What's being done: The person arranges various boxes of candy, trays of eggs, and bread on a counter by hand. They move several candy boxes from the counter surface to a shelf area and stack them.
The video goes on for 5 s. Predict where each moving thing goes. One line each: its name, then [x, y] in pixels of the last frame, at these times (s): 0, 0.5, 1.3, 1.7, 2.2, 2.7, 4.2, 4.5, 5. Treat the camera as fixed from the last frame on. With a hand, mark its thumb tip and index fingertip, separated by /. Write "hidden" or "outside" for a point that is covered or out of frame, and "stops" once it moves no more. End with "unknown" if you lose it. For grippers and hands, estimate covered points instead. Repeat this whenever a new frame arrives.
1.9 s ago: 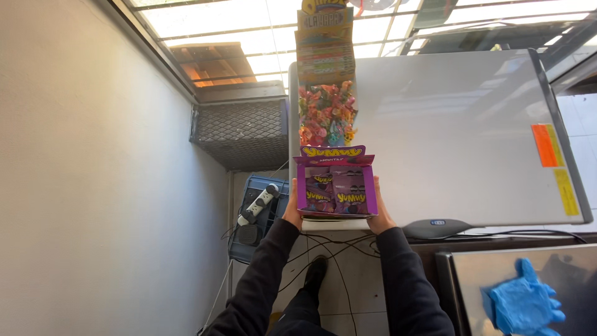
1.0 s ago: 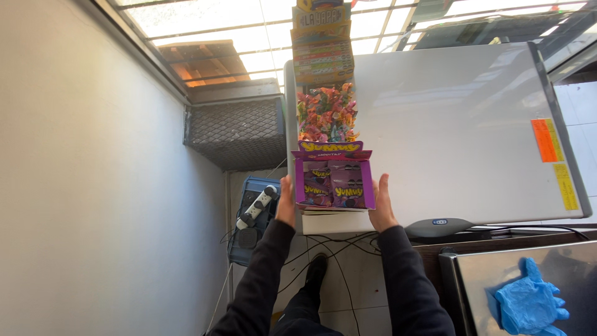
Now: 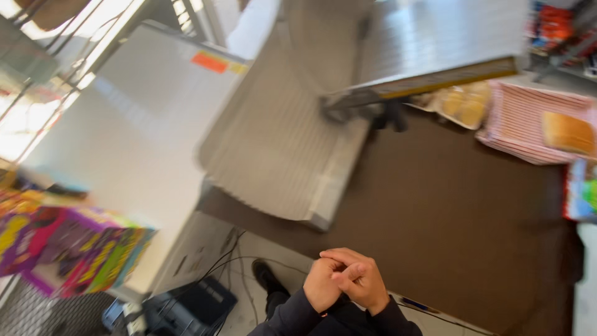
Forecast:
Kinder egg display box: [582, 191] [582, 191] [582, 191] [582, 191] [595, 200] [562, 197] [458, 156] stops
left hand: [363, 264]/[356, 280] [481, 281]/[480, 282] [565, 222]/[567, 221] [561, 193]/[576, 189] [554, 201]/[557, 200] [525, 212]/[523, 213] [455, 201]/[469, 196] [487, 210]/[492, 206] [554, 237]/[559, 234]
right hand: [333, 274]/[322, 256] [473, 268]/[462, 261] [572, 225]/[563, 230] [574, 212]/[569, 216] [554, 211]/[545, 209] [538, 224]/[528, 227] [482, 186]/[471, 179] [534, 198]/[528, 192] outside

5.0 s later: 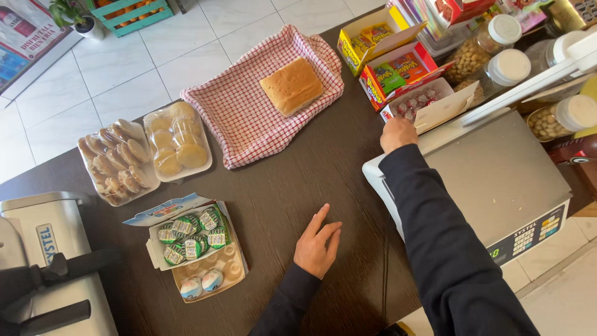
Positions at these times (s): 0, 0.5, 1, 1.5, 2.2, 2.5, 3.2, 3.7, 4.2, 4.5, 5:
white box of red-wrapped chocolates: [424, 105] [390, 121] [313, 160] [307, 196] [280, 210] [252, 219] [236, 230] stops
red Yummy Dino candy box: [401, 74] [401, 74] [401, 74] [401, 74] [401, 74] [401, 74] [401, 74] [397, 75] [404, 82] [411, 83] [423, 101]
yellow Yummy candy box: [377, 37] [377, 37] [377, 37] [377, 37] [377, 37] [377, 37] [377, 37] [377, 37] [375, 43] [375, 57] [368, 101]
left hand: [337, 231]/[339, 224] [327, 233]/[329, 227] [299, 250]/[301, 243] [286, 254]/[286, 251] [255, 267]/[252, 254] [245, 277]/[241, 263] [348, 196]/[343, 193] [350, 99]/[356, 67] [362, 73]/[363, 71] [369, 86]/[372, 86] [365, 130]/[376, 128]
right hand: [386, 132]/[392, 128] [355, 141]/[356, 140] [305, 203]/[303, 183] [316, 232]/[338, 208] [305, 201]/[308, 184] [278, 212]/[279, 193] [346, 165]/[355, 146] [378, 84]/[399, 107] [391, 95]/[391, 109] [408, 108]/[396, 111] [429, 126]/[421, 123]

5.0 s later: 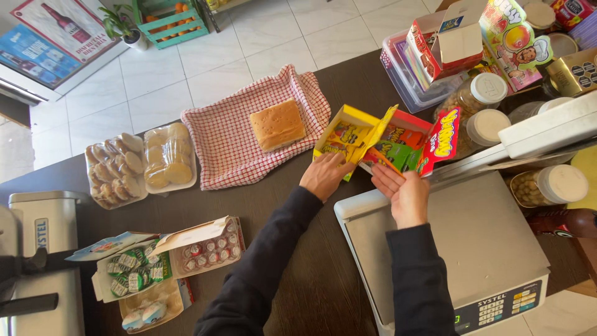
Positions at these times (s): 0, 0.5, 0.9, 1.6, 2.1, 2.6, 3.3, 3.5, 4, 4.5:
red Yummy Dino candy box: [407, 146] [385, 162] [399, 205] [345, 303] [296, 298] [299, 293] [301, 292] [300, 293] [283, 309] outside
yellow Yummy candy box: [350, 139] [299, 193] [303, 241] [296, 280] [290, 274] [282, 266] [279, 264] [282, 263] [269, 273] outside
left hand: [342, 167]/[352, 167] [316, 225]/[322, 223] [339, 259]/[340, 258] [291, 324]/[279, 299] [243, 310]/[253, 293] [255, 311]/[249, 289] [262, 299]/[255, 283] [250, 301]/[248, 281] [209, 321]/[232, 288] outside
right hand: [403, 172]/[400, 167] [397, 199]/[376, 197] [429, 249]/[420, 226] [380, 290]/[379, 295] [316, 278]/[315, 286] [330, 276]/[334, 276] [324, 276]/[331, 273] [333, 271]/[330, 266] [321, 278]/[301, 268] outside/[217, 328]

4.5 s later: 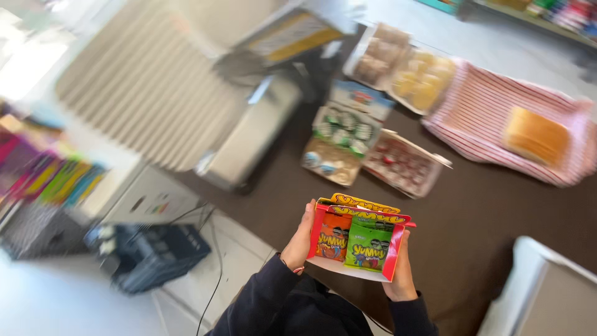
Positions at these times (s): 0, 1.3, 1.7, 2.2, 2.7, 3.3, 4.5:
red Yummy Dino candy box: [357, 241] [50, 99] [108, 98] [112, 101] [99, 96] [26, 74] outside
yellow Yummy candy box: [362, 203] hidden [104, 133] hidden hidden hidden outside
left hand: [307, 205]/[313, 201] [4, 92]/[47, 93] [73, 76]/[107, 98] [85, 94]/[113, 113] [16, 81]/[43, 81] [0, 90]/[30, 89] [6, 61]/[18, 56]
right hand: [406, 233]/[376, 217] [77, 84]/[79, 82] [117, 83]/[116, 89] [116, 79]/[122, 89] [127, 113]/[160, 116] [57, 86]/[73, 101] [8, 55]/[16, 47]

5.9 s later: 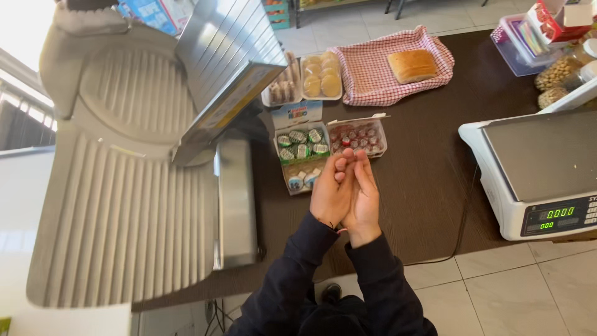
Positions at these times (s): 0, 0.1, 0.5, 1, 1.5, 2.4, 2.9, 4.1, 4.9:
Kinder egg display box: [302, 153] [302, 153] [302, 153] [302, 153] [297, 162] [327, 184] [325, 179] [334, 221] [301, 335]
white box of red-wrapped chocolates: [357, 137] [357, 137] [357, 137] [352, 144] [363, 145] [334, 147] [314, 147] [325, 190] [267, 320]
left hand: [356, 176]/[352, 155] [364, 169]/[358, 151] [379, 162]/[374, 152] [327, 173]/[323, 176] [288, 175]/[280, 175] [311, 184]/[298, 183] [289, 184]/[287, 182] [285, 219]/[295, 211] outside
right hand: [358, 165]/[356, 151] [366, 166]/[366, 151] [380, 149]/[372, 149] [368, 141]/[379, 140] [385, 142]/[385, 141] [355, 138]/[354, 136] [343, 121]/[345, 139] [367, 182]/[343, 179] [302, 271]/[273, 283]

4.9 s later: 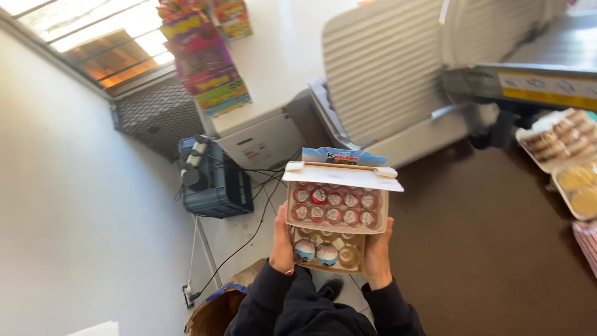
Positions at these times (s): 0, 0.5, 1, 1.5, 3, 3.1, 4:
Kinder egg display box: [329, 238] [265, 141] [262, 36] [279, 51] [259, 55] [257, 54] [240, 32]
white box of red-wrapped chocolates: [337, 203] [265, 99] outside [268, 20] [247, 27] [245, 25] outside
left hand: [281, 208]/[305, 196] [216, 110]/[234, 106] [217, 22]/[232, 31] [252, 61]/[258, 70] [256, 72]/[259, 84] [254, 71]/[257, 83] [261, 79]/[260, 77]
right hand: [391, 221]/[362, 200] [311, 103]/[291, 93] outside [295, 7]/[280, 15] [280, 27]/[268, 33] [277, 25]/[265, 31] [244, 75]/[247, 66]

